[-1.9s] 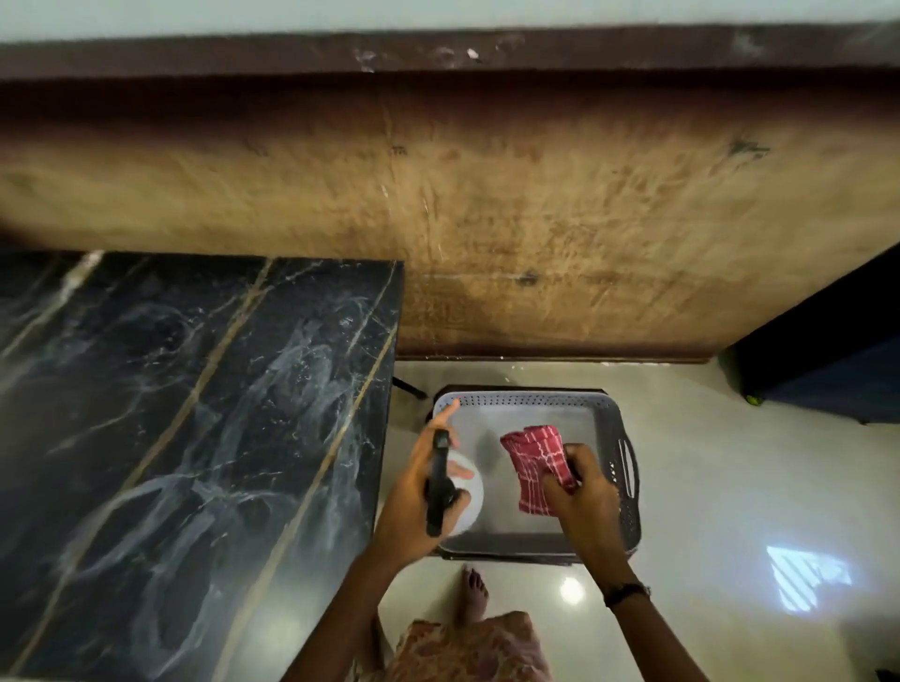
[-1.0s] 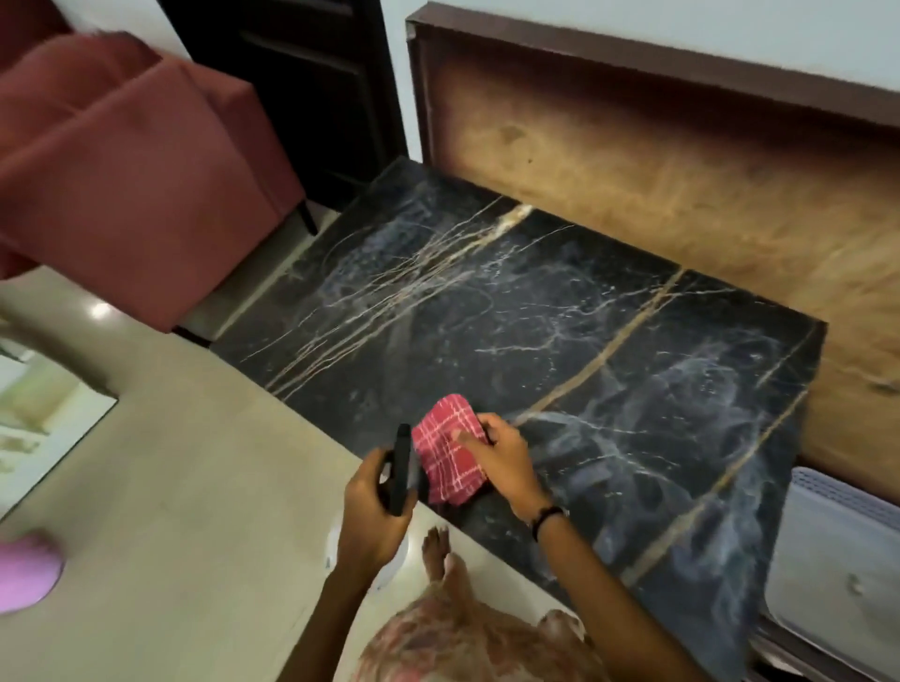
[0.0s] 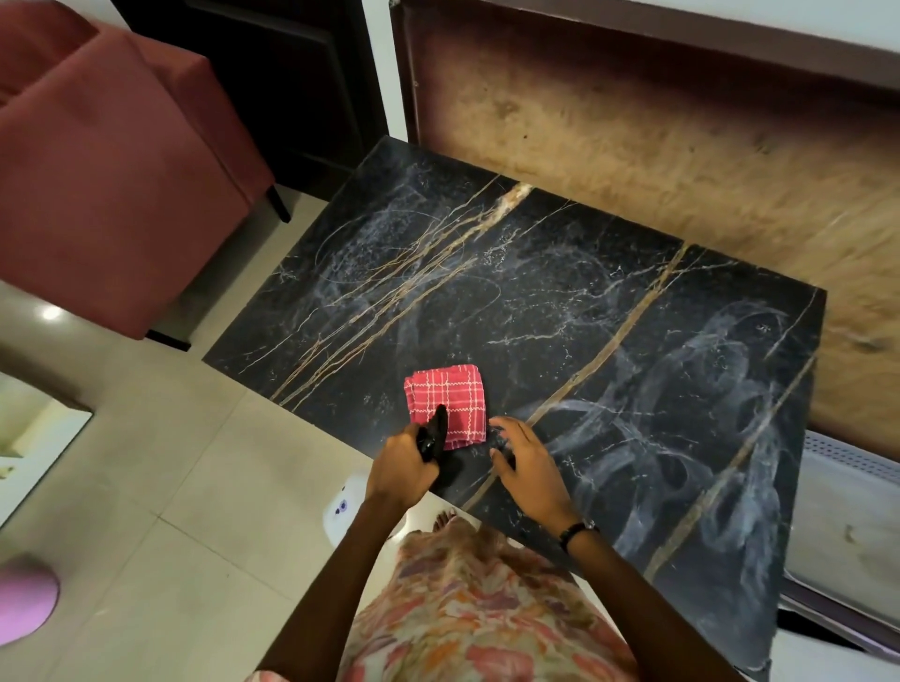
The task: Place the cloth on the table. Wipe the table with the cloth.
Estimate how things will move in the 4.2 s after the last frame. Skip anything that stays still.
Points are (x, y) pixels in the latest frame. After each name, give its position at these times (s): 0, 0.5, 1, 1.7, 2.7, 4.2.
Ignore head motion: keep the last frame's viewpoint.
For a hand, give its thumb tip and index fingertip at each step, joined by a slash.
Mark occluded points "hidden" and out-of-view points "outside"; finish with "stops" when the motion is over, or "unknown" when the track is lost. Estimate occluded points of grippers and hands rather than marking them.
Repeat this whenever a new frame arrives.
white spray bottle with black trigger: (380, 485) (364, 494) (354, 464) (331, 434) (182, 440) (109, 317)
red checked cloth: (446, 405) (446, 405) (446, 405) (446, 404) (310, 338) (287, 320)
left hand: (435, 461)/(431, 441) (435, 479)/(432, 456) (423, 467)/(418, 453) (396, 438)/(400, 429) (214, 414)/(222, 397) (146, 303)/(144, 268)
right hand: (494, 450)/(490, 417) (500, 468)/(494, 440) (493, 441)/(495, 415) (481, 424)/(490, 404) (298, 355)/(310, 340) (257, 339)/(273, 316)

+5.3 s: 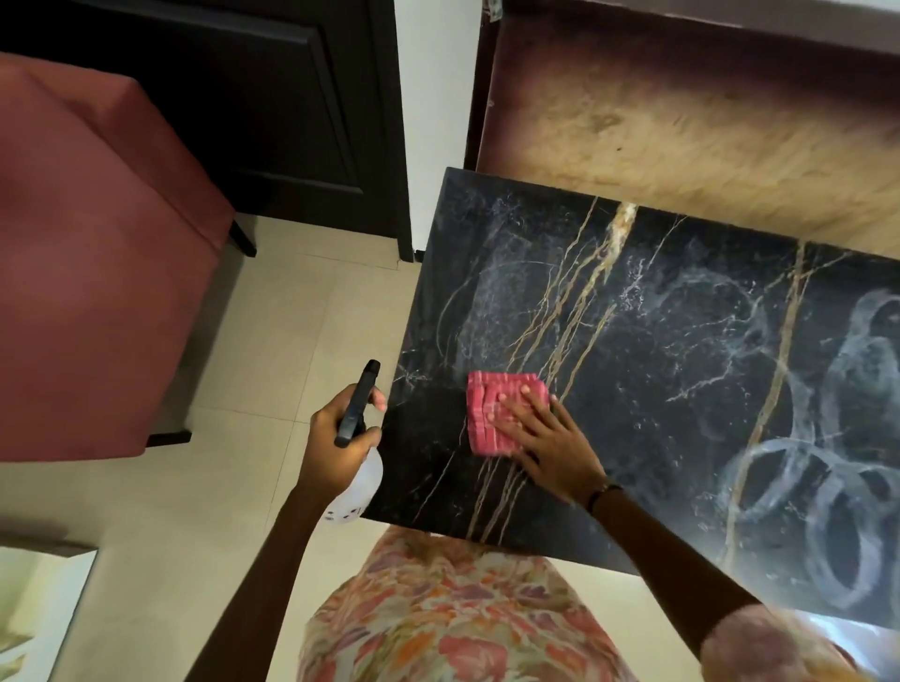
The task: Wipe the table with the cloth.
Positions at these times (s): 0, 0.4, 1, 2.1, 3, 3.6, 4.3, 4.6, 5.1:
white spray bottle with black trigger: (357, 464) (383, 430) (388, 393) (411, 327) (420, 290) (424, 285) (430, 296) (456, 317) (514, 315)
red checked cloth: (505, 412) (451, 432) (441, 401) (451, 268) (515, 236) (492, 233) (564, 237) (563, 202) (636, 219)
left hand: (375, 429)/(383, 408) (399, 401)/(409, 379) (404, 361)/(410, 341) (428, 300)/(432, 283) (436, 266)/(441, 246) (441, 260)/(447, 239) (447, 273)/(453, 255) (469, 293)/(476, 276) (522, 294)/(546, 266)
right hand: (511, 445)/(498, 413) (464, 467)/(446, 439) (456, 436)/(437, 407) (450, 305)/(438, 279) (517, 266)/(508, 239) (497, 262)/(485, 239) (564, 269)/(558, 241) (551, 232)/(549, 207) (627, 242)/(627, 223)

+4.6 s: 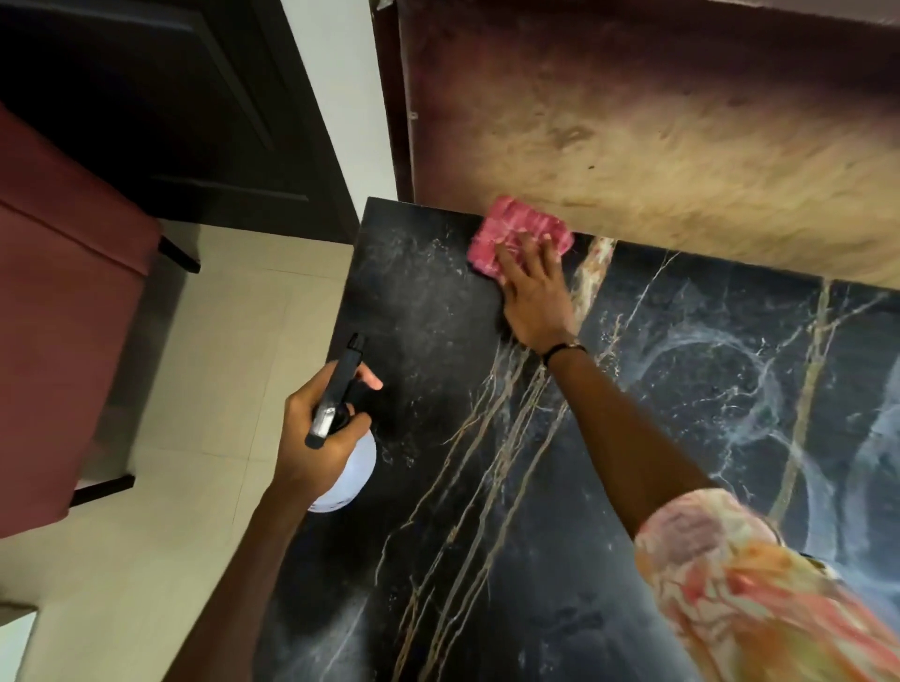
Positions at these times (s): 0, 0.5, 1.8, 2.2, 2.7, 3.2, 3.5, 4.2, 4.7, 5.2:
white spray bottle with black trigger: (345, 450) (419, 458) (465, 509) (481, 529) (466, 564) (457, 598) (475, 626) outside outside outside
red checked cloth: (517, 240) (611, 262) (636, 368) (504, 381) (540, 367) (613, 418) (514, 509) (503, 598) (459, 587) (489, 601)
left hand: (365, 411)/(376, 384) (438, 412)/(464, 384) (478, 459)/(507, 437) (498, 478)/(519, 454) (484, 503)/(505, 479) (471, 538)/(489, 518) (502, 560)/(515, 541) (421, 664)/(428, 666) outside outside
right hand: (503, 281)/(501, 247) (599, 294)/(602, 265) (638, 384)/(630, 347) (484, 401)/(473, 367) (520, 379)/(516, 342) (596, 432)/(591, 392) (499, 534)/(481, 492) (492, 630)/(473, 584) (436, 628)/(430, 575) (463, 636)/(458, 577)

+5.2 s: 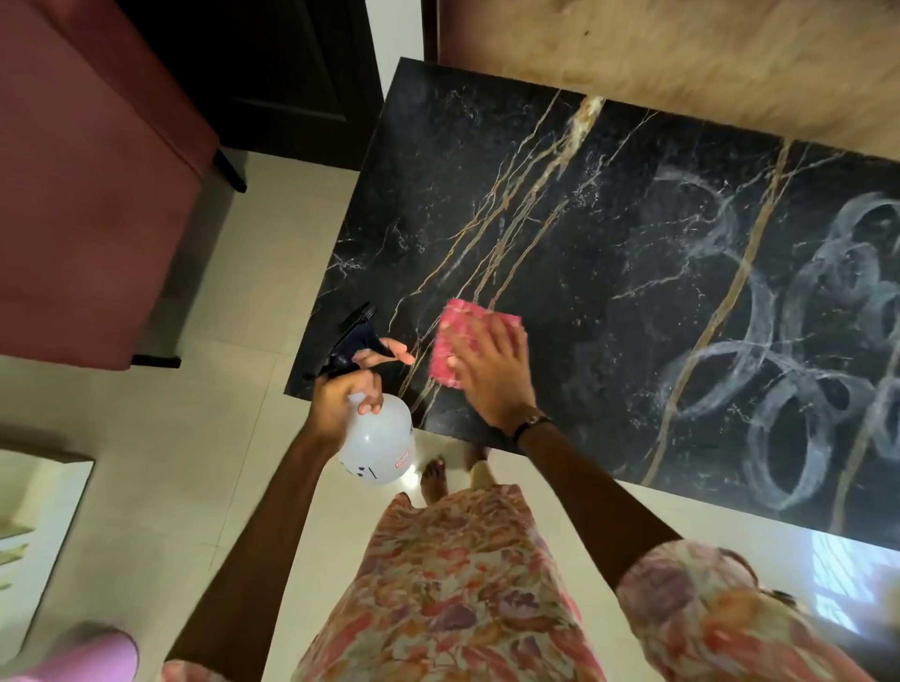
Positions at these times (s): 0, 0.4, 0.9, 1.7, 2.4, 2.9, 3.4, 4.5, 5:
white spray bottle with black trigger: (371, 415) (364, 441) (385, 445) (526, 429) (596, 384) (585, 333) (585, 278) (588, 210) (578, 206)
red checked cloth: (475, 345) (512, 409) (514, 433) (680, 443) (688, 358) (687, 355) (635, 320) (642, 159) (672, 126)
left hand: (378, 384)/(391, 376) (370, 405)/(399, 386) (392, 411)/(412, 388) (538, 393)/(554, 374) (611, 354)/(622, 331) (601, 304)/(612, 291) (596, 252)/(612, 248) (605, 181)/(616, 176) (598, 177)/(600, 184)
right hand: (452, 360)/(453, 333) (501, 426)/(490, 394) (502, 454)/(495, 418) (666, 458)/(658, 418) (676, 370)/(663, 343) (678, 369)/(665, 337) (628, 334)/(613, 306) (625, 164)/(626, 146) (661, 127)/(658, 114)

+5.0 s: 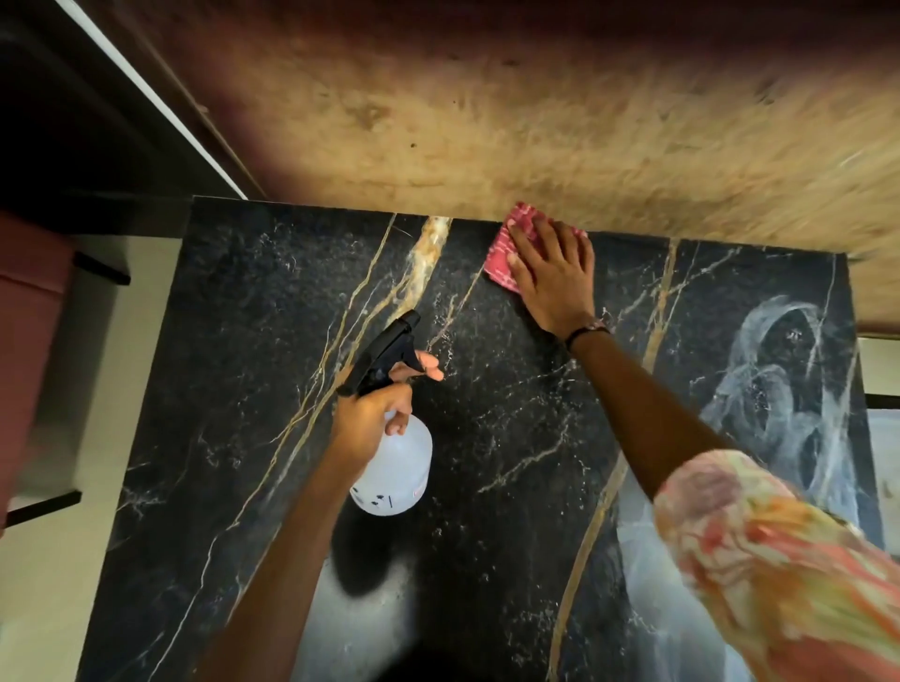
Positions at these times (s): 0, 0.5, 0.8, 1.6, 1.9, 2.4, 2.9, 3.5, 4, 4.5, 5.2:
white spray bottle with black trigger: (390, 437) (382, 450) (422, 452) (546, 473) (565, 504) (584, 570) (613, 629) outside outside outside outside
red checked cloth: (532, 250) (607, 297) (563, 271) (643, 338) (688, 288) (716, 393) (673, 507) (650, 566) (627, 541) (689, 579) (637, 647)
left hand: (407, 401)/(426, 385) (393, 412)/(421, 391) (439, 416)/(463, 388) (556, 436)/(580, 405) (570, 458)/(607, 451) (601, 529)/(615, 488) (631, 583)/(644, 541) outside/(655, 629) outside/(657, 670) outside outside
right hand: (515, 259)/(517, 231) (594, 307)/(594, 275) (547, 285)/(545, 254) (635, 353)/(620, 319) (672, 297)/(668, 269) (706, 405)/(687, 374) (667, 530)/(644, 490) (640, 597)/(615, 553) (614, 572)/(598, 524) (670, 603)/(661, 551) (616, 677)/(607, 618)

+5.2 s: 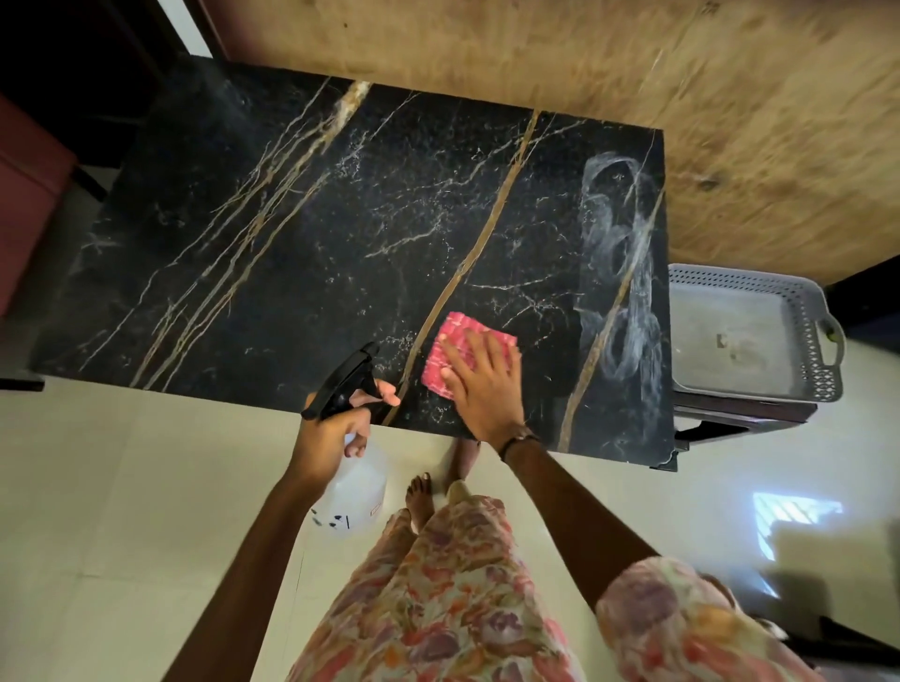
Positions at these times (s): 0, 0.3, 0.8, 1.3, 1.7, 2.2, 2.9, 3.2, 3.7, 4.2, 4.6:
white spray bottle with black trigger: (349, 460) (365, 465) (433, 464) (526, 432) (554, 398) (573, 376) (553, 300) (545, 275) (531, 241) (549, 216) (556, 192)
red checked cloth: (468, 357) (523, 429) (553, 411) (612, 394) (669, 378) (647, 400) (643, 329) (603, 242) (651, 222) (640, 220) (593, 158)
left hand: (367, 419)/(394, 401) (380, 427)/(409, 404) (451, 427)/(473, 407) (544, 396)/(555, 381) (567, 357)/(579, 344) (586, 344)/(594, 327) (571, 273)/(586, 263) (566, 250)/(577, 242) (548, 221)/(565, 212) (569, 194)/(583, 187) (578, 171)/(588, 167)
right hand: (448, 371)/(450, 343) (511, 447)/(504, 414) (539, 432)/(530, 399) (596, 412)/(586, 380) (659, 391)/(648, 361) (643, 418)/(622, 391) (633, 341)/(620, 315) (589, 249)/(585, 231) (639, 228)/(638, 213) (629, 226)/(621, 208) (582, 165)/(575, 151)

